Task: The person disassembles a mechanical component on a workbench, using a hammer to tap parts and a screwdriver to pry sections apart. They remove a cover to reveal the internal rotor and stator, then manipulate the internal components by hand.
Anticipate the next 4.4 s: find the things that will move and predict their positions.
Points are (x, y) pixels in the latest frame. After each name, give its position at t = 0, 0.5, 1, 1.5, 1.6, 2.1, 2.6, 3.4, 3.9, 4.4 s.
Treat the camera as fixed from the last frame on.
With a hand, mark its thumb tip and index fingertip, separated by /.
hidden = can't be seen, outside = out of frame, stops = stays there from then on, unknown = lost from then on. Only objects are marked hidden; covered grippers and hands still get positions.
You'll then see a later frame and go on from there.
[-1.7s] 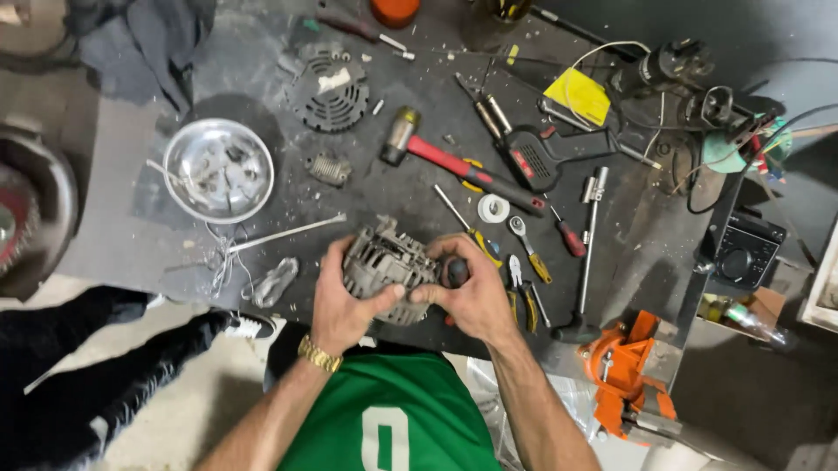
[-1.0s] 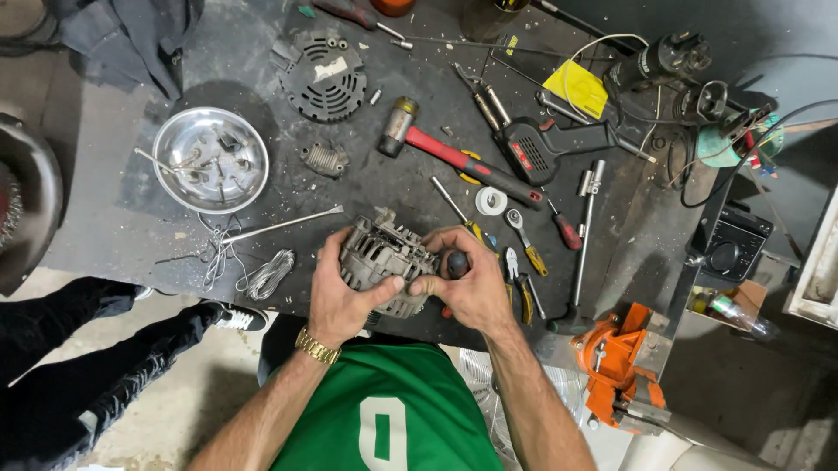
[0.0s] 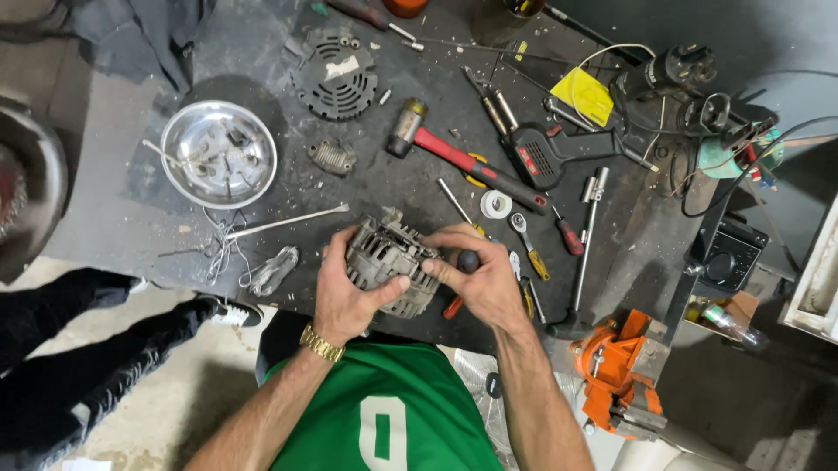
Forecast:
long black-handled screwdriver: (467, 262) (464, 257) (479, 264) (479, 274) (477, 275) (442, 306) (445, 299) (472, 310) (496, 319) (481, 326)
left hand: (410, 280)/(362, 222) (410, 279)/(362, 221) (408, 281)/(359, 223) (408, 280)/(360, 223) (410, 280)/(361, 223) (407, 283)/(365, 224) (402, 287)/(357, 228) (407, 310)/(360, 227) (405, 302)/(359, 232) (402, 304)/(358, 235)
right hand: (417, 265)/(422, 240) (414, 259)/(422, 241) (426, 277)/(441, 236) (430, 271)/(441, 252) (430, 273)/(442, 247) (396, 308)/(440, 259) (399, 302)/(441, 258) (404, 269)/(429, 248) (578, 337)/(553, 349) (545, 382)/(525, 385)

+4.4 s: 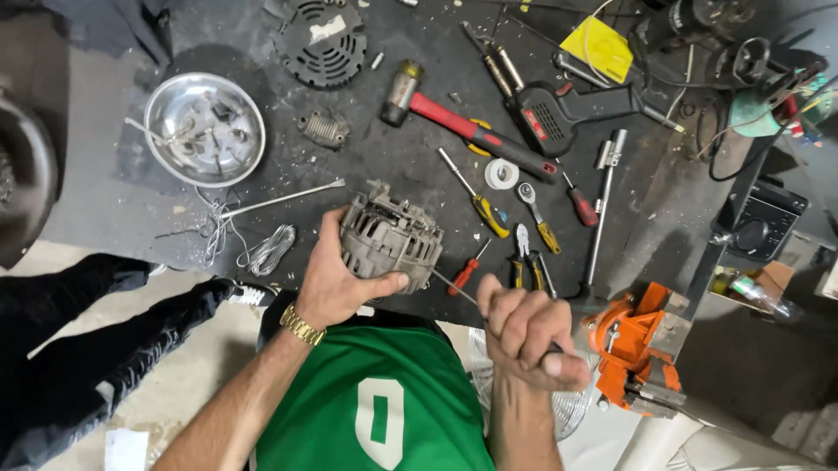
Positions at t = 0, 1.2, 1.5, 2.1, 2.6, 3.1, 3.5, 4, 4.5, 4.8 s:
long black-handled screwdriver: (479, 305) (481, 306) (473, 310) (457, 305) (449, 300) (420, 283) (399, 281) (380, 283) (392, 362) (417, 275)
left hand: (400, 283)/(355, 214) (398, 284)/(354, 207) (397, 286)/(354, 207) (397, 285)/(354, 203) (403, 282)/(352, 202) (401, 284)/(351, 203) (400, 283)/(349, 199) (400, 284)/(349, 199) (400, 284)/(346, 199) (396, 284)/(342, 194)
right hand: (547, 364)/(527, 367) (568, 341)/(520, 349) (551, 345)/(515, 351) (524, 341)/(490, 347) (533, 346)/(508, 348) (495, 336)/(472, 345) (454, 354)/(448, 362) (418, 363)/(421, 367) (376, 389)/(398, 384) (505, 302)/(490, 318)

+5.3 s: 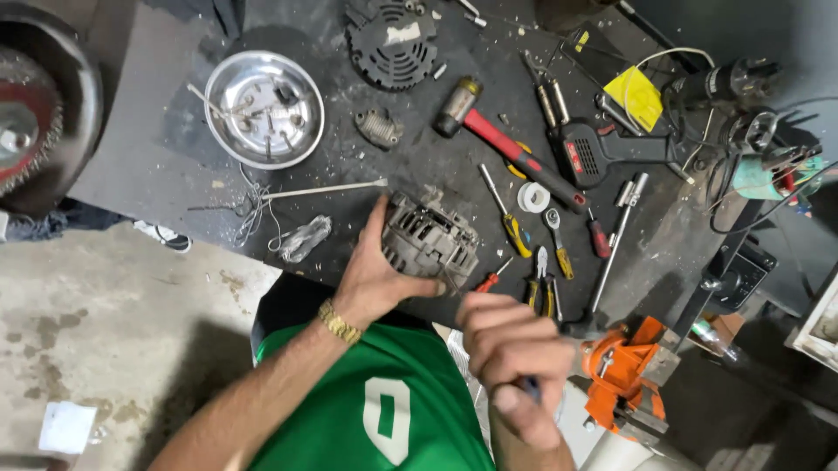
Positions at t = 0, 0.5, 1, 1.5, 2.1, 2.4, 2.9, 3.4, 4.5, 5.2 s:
gray metal alternator: (429, 242) (449, 245) (450, 246) (433, 255) (425, 255) (434, 253) (436, 255) (438, 259) (438, 257) (454, 271)
long black-handled screwdriver: (491, 340) (513, 324) (509, 318) (498, 294) (484, 281) (497, 289) (505, 295) (505, 306) (493, 303) (494, 305)
left hand: (448, 286)/(389, 187) (462, 293)/(417, 182) (434, 308)/(398, 181) (410, 308)/(379, 210) (416, 309)/(379, 205) (417, 307)/(388, 203) (404, 318)/(398, 209) (417, 307)/(407, 210) (423, 313)/(406, 208) (425, 352)/(481, 212)
right hand: (501, 400)/(495, 400) (507, 279)/(496, 272) (483, 302)/(484, 234) (470, 290)/(473, 246) (485, 236)/(477, 255) (472, 291)/(478, 251) (483, 288)/(482, 258) (500, 235)/(491, 258) (508, 255)/(488, 258) (459, 307)/(471, 237)

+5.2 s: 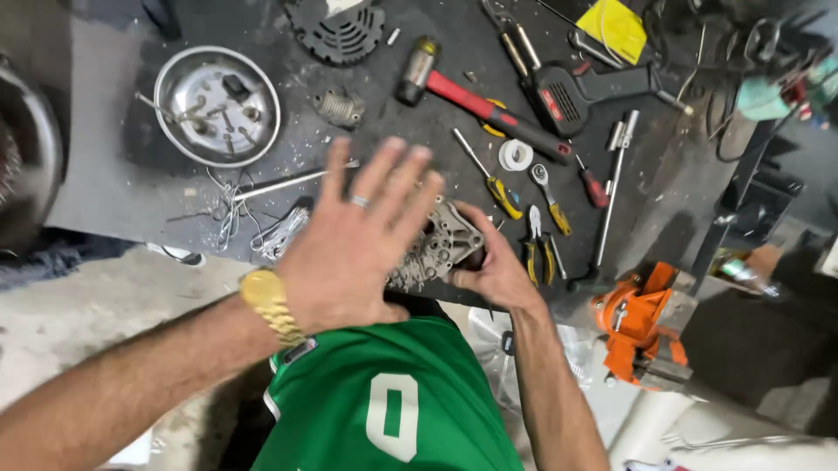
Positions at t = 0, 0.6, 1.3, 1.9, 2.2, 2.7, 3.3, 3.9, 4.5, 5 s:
gray metal alternator: (435, 243) (433, 236) (428, 237) (421, 232) (422, 240) (420, 236) (416, 234) (401, 232) (401, 240) (404, 241)
long black-handled screwdriver: (479, 272) (502, 279) (534, 288) (534, 288) (534, 288) (534, 288) (516, 232) (502, 190) (540, 286) (524, 289)
left hand: (411, 329)/(439, 175) (425, 303)/(470, 194) (379, 296)/(455, 239) (378, 297)/(451, 236) (372, 295)/(454, 241) (366, 292)/(450, 239) (385, 296)/(451, 213) (344, 307)/(422, 196) (366, 301)/(407, 189) (370, 302)/(409, 186)
right hand: (445, 279)/(448, 207) (407, 282)/(446, 211) (426, 268)/(460, 191) (425, 259)/(438, 204) (412, 287)/(449, 192) (401, 279)/(443, 192) (455, 259)/(465, 182) (466, 202)/(471, 164) (521, 293)/(525, 283) (500, 283)/(495, 277)

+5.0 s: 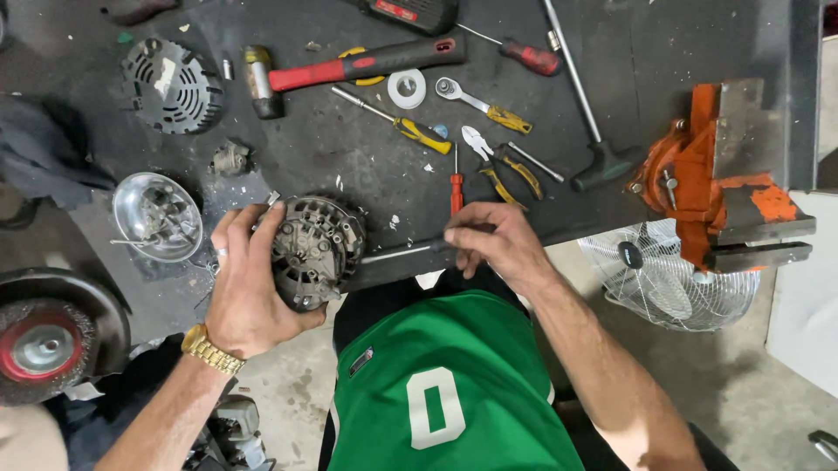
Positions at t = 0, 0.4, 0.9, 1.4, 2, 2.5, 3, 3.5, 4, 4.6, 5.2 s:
gray metal alternator: (316, 251) (316, 250) (314, 252) (310, 250) (309, 260) (308, 255) (311, 252) (316, 243) (289, 244) (309, 241) (298, 242)
long black-handled screwdriver: (439, 245) (441, 230) (432, 237) (434, 249) (420, 276) (415, 280) (418, 281) (419, 272) (423, 265) (419, 267) (405, 260)
left hand: (319, 318)/(279, 204) (322, 318)/(280, 206) (324, 318)/(282, 208) (318, 316)/(282, 228) (320, 319)/(288, 245) (319, 321)/(289, 250) (320, 316)/(285, 248) (320, 307)/(294, 234) (276, 253)/(232, 190) (307, 259)/(253, 209) (291, 254)/(244, 215)
right hand: (447, 240)/(446, 234) (458, 220)/(458, 216) (443, 242)/(444, 225) (444, 250)/(439, 246) (432, 286)/(430, 267) (429, 290)/(433, 273) (430, 288)/(437, 273) (428, 280)/(434, 259) (438, 277)/(437, 261) (433, 278)/(439, 263) (418, 274)/(428, 259)

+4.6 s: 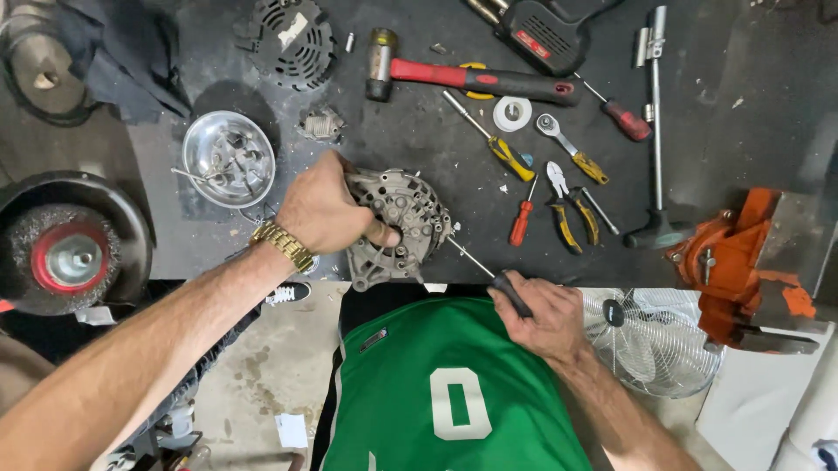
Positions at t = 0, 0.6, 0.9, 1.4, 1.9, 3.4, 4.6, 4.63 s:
long black-handled screwdriver: (495, 277) (491, 269) (488, 270) (489, 270) (491, 263) (486, 279) (480, 296) (480, 295)
left hand: (396, 242)/(346, 180) (391, 234)/(343, 184) (388, 231)/(337, 187) (382, 235)/(340, 189) (389, 232)/(339, 189) (392, 232)/(352, 186) (389, 234)/(346, 197) (389, 235)/(348, 194)
right hand: (494, 290)/(504, 278) (487, 283)/(500, 272) (484, 283)/(494, 273) (488, 281)/(498, 271) (492, 280)/(496, 271) (483, 287)/(492, 279) (481, 309)/(493, 295) (481, 308)/(492, 294)

